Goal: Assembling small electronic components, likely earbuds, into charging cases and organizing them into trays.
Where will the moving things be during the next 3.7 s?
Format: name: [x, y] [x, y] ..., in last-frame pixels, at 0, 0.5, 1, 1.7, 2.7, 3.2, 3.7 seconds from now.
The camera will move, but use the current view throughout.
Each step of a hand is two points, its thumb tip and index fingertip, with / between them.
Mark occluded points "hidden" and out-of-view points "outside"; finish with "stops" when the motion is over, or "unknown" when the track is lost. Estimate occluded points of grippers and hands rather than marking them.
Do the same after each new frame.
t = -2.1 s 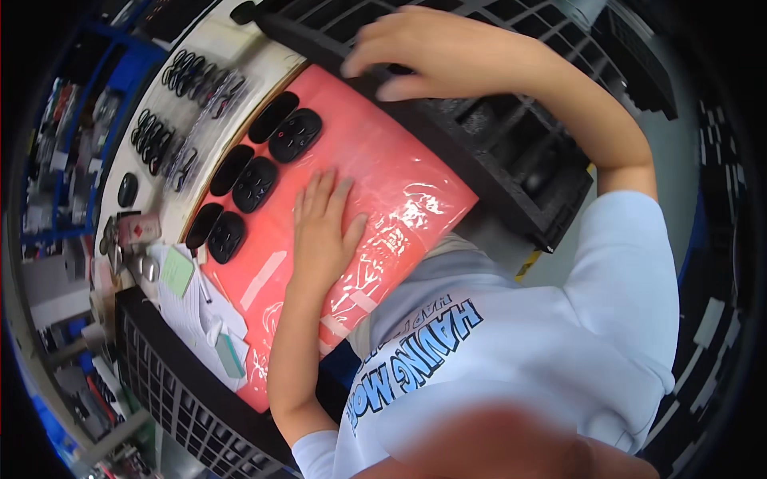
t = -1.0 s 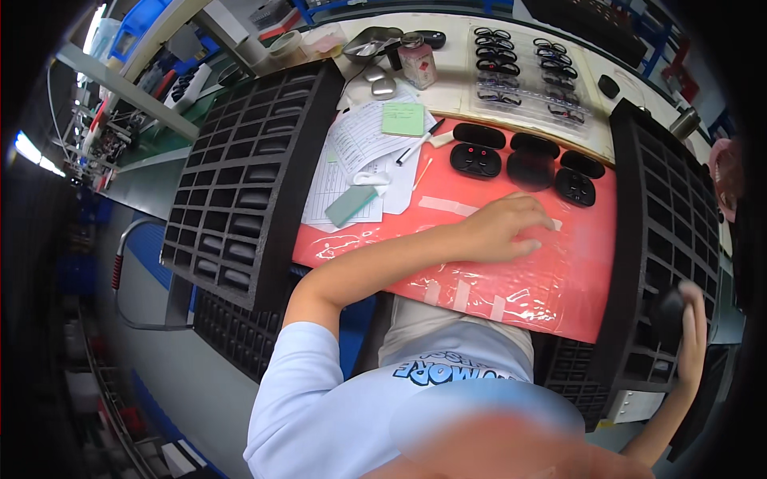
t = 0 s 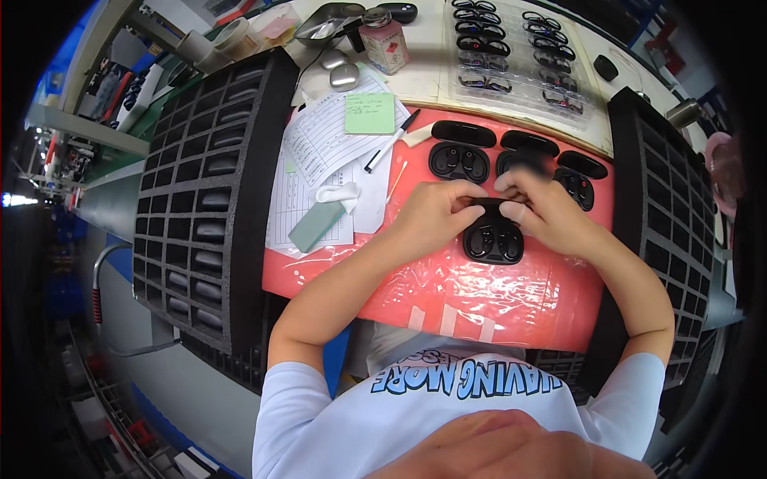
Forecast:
black earbud charging case: [493, 235] [490, 234] [493, 228] [493, 228] [494, 233] [472, 225] [463, 230]
black ear-hook earbud: hidden hidden hidden [510, 257] [477, 222] [435, 229] [435, 229]
black ear-hook earbud: hidden hidden [516, 41] [550, 245] [499, 227] [465, 232] [465, 232]
left hand: [479, 215]/[480, 188] [489, 204]/[481, 181] [460, 166]/[459, 152] [490, 268]/[496, 254] [481, 249]/[470, 224] [457, 197]/[456, 179] [447, 199]/[446, 184]
right hand: [512, 202]/[506, 183] [493, 54]/[484, 38] [498, 23]/[495, 29] [544, 249]/[533, 244] [531, 244]/[525, 222] [660, 376]/[677, 361] [650, 380]/[660, 353]

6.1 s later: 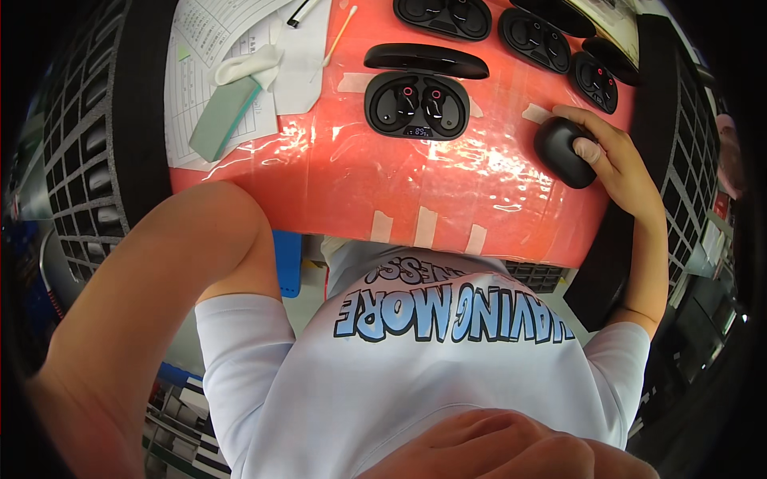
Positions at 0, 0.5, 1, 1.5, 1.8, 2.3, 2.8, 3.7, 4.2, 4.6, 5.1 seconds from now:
black earbud charging case: [566, 152] [567, 153] [566, 148] [571, 154] [576, 147] [526, 98] [533, 110] [539, 118] stops
black ear-hook earbud: hidden hidden hidden hidden hidden hidden hidden [502, 141] [423, 143] [419, 135] [453, 124]
black ear-hook earbud: hidden hidden hidden hidden hidden hidden hidden [549, 168] [587, 142] [610, 126] [633, 109]
right hand: [577, 143]/[560, 113] [576, 142]/[562, 115] [568, 167]/[565, 104] [580, 201]/[586, 112] [623, 173]/[598, 97] [589, 28]/[577, 0] unknown

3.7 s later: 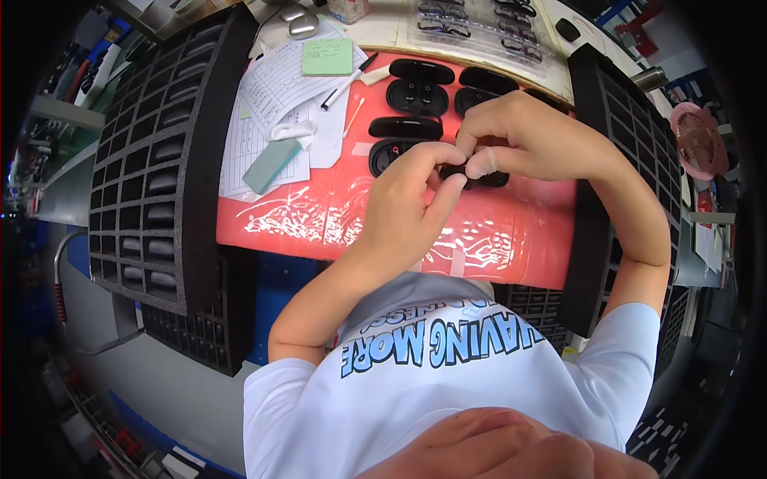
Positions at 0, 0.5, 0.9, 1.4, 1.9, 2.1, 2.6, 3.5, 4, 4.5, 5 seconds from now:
black earbud charging case: [398, 145] [398, 145] [398, 145] [398, 145] [398, 145] [398, 145] [398, 145] [398, 145] [418, 167] [420, 91] [399, 138]
black earbud charging case: [485, 172] [485, 172] [485, 172] [485, 172] [485, 172] [485, 172] [491, 165] [501, 207] stops
black earbud charging case: [418, 91] [418, 91] [418, 91] [418, 91] [418, 91] [418, 91] [418, 91] [429, 95] [428, 100] [393, 119] [401, 102]
black earbud charging case: [479, 92] [479, 92] [479, 92] [479, 92] [479, 92] [479, 92] [479, 92] [487, 109] [476, 108] [472, 105] [501, 90]
black earbud charging case: [548, 102] [548, 102] [548, 102] [548, 102] [548, 102] [548, 102] [548, 102] [536, 121] [530, 130] [500, 124] [521, 118]
black ear-hook earbud: [452, 172] [405, 191] [400, 184] [424, 174] [472, 158] [478, 159] [489, 213] stops
black ear-hook earbud: [472, 168] [498, 149] [516, 136] [535, 123] [554, 166] [528, 175] [499, 171] [512, 217] stops
left hand: [458, 186]/[454, 156] [383, 186]/[400, 169] [378, 181]/[395, 163] [409, 178]/[418, 152] [464, 171]/[462, 141] [474, 175]/[474, 145] [483, 137]/[474, 124] [420, 69]/[413, 54] [408, 176]/[413, 142] [417, 125]/[412, 93] [395, 165]/[377, 126]
right hand: [474, 166]/[471, 150] [427, 111]/[395, 108] [427, 109]/[407, 110] [522, 109]/[511, 99] [538, 158]/[527, 156] [520, 169]/[511, 169] [505, 177]/[525, 185] [513, 138]/[510, 99] [540, 147]/[536, 119] [500, 130]/[494, 108] [523, 128]/[505, 106]

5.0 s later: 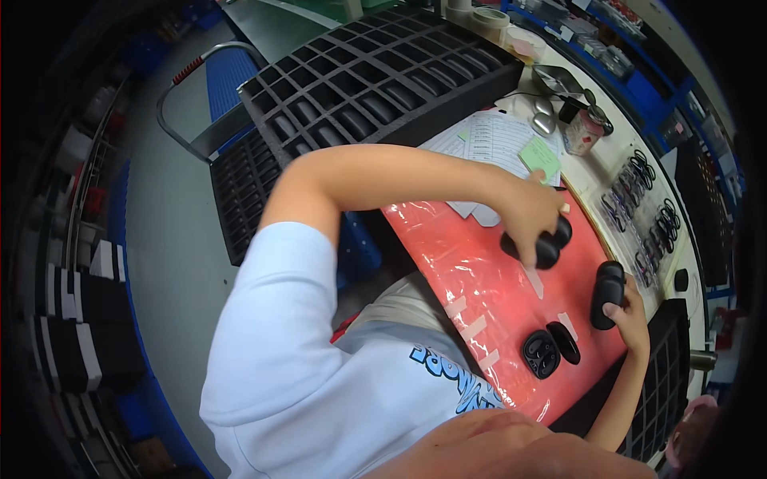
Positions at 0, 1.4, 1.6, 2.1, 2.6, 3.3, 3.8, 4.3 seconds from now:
black foam grid tray: [659, 383] [659, 383] [659, 383] [612, 424] outside [406, 474] [428, 427] [430, 401]
left hand: [520, 262]/[529, 229] [370, 50]/[372, 30] [402, 79]/[408, 55] [434, 108]/[448, 86] [577, 279]/[593, 268] [596, 237]/[584, 242] [595, 252]/[579, 259] [582, 215]/[562, 219]
right hand: [603, 313]/[603, 291] [437, 70]/[444, 60] [555, 171]/[560, 154] [612, 449]/[628, 451] outside outside [438, 434]/[445, 426] [451, 393]/[450, 387]

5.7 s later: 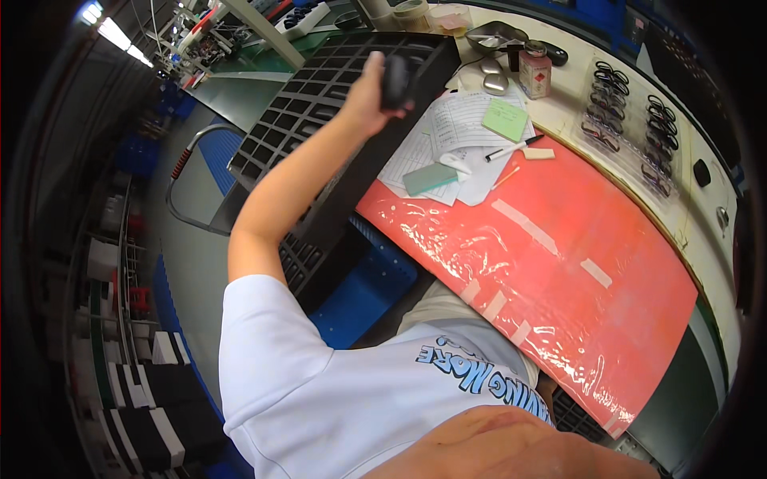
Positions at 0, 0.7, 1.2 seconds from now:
left hand: [376, 53]/[403, 73] [423, 90]/[405, 66] [625, 426]/[662, 410]
right hand: [547, 337]/[553, 332] [566, 312]/[571, 302] [536, 375]/[530, 374]

